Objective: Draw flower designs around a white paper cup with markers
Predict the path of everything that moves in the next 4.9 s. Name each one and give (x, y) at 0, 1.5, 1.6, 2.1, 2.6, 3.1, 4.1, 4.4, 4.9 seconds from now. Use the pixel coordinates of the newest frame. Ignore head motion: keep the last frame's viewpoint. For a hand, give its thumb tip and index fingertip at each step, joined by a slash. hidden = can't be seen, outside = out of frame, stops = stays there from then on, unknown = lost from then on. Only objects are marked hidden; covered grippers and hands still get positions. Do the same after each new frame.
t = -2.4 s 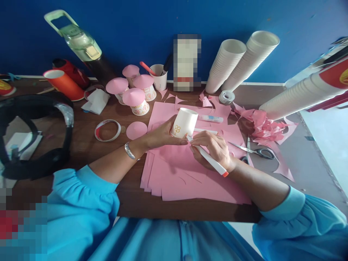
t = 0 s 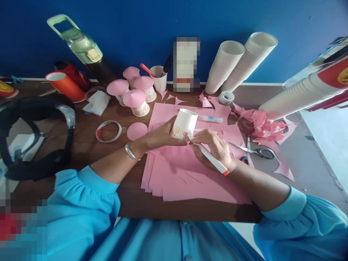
left hand: (188, 145)/(190, 123) (186, 144)/(188, 124) (187, 144)/(189, 123) (187, 143)/(190, 122) (187, 143)/(189, 123) (187, 144)/(188, 124) (186, 138)/(192, 117) (189, 139)/(190, 114) (188, 139)/(189, 124)
right hand: (193, 142)/(189, 143) (193, 142)/(191, 144) (193, 142)/(190, 144) (195, 141)/(192, 144) (194, 143)/(190, 145) (193, 143)/(190, 144) (195, 145)/(197, 138) stops

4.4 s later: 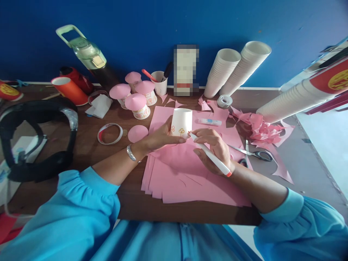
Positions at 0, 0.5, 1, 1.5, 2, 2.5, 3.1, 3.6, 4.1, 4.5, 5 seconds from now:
left hand: (188, 142)/(189, 117) (188, 142)/(188, 127) (187, 143)/(190, 128) (186, 144)/(191, 123) (188, 144)/(190, 127) (186, 146)/(188, 130) (186, 146)/(189, 130) (186, 146)/(189, 131) (186, 146)/(187, 132) (186, 145)/(189, 131) (185, 144)/(189, 129)

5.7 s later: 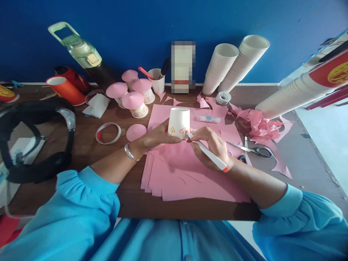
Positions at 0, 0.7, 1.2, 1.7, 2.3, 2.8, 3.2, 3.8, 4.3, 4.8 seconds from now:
right hand: (193, 141)/(191, 142) (192, 143)/(190, 144) (192, 144)/(191, 144) (191, 145)/(191, 140) (188, 148)/(186, 144) (188, 149)/(186, 146) (191, 146)/(190, 143) stops

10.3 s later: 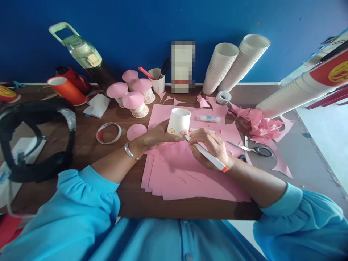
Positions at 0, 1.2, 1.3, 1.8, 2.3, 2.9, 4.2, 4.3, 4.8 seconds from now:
left hand: (184, 140)/(188, 127) (186, 142)/(193, 125) (186, 143)/(194, 123) (186, 142)/(192, 119) (186, 139)/(195, 119) (185, 141)/(192, 117) (184, 141)/(190, 120) stops
right hand: (192, 143)/(188, 145) (190, 148)/(187, 147) (189, 149)/(187, 147) (188, 151)/(185, 146) (188, 149)/(186, 145) stops

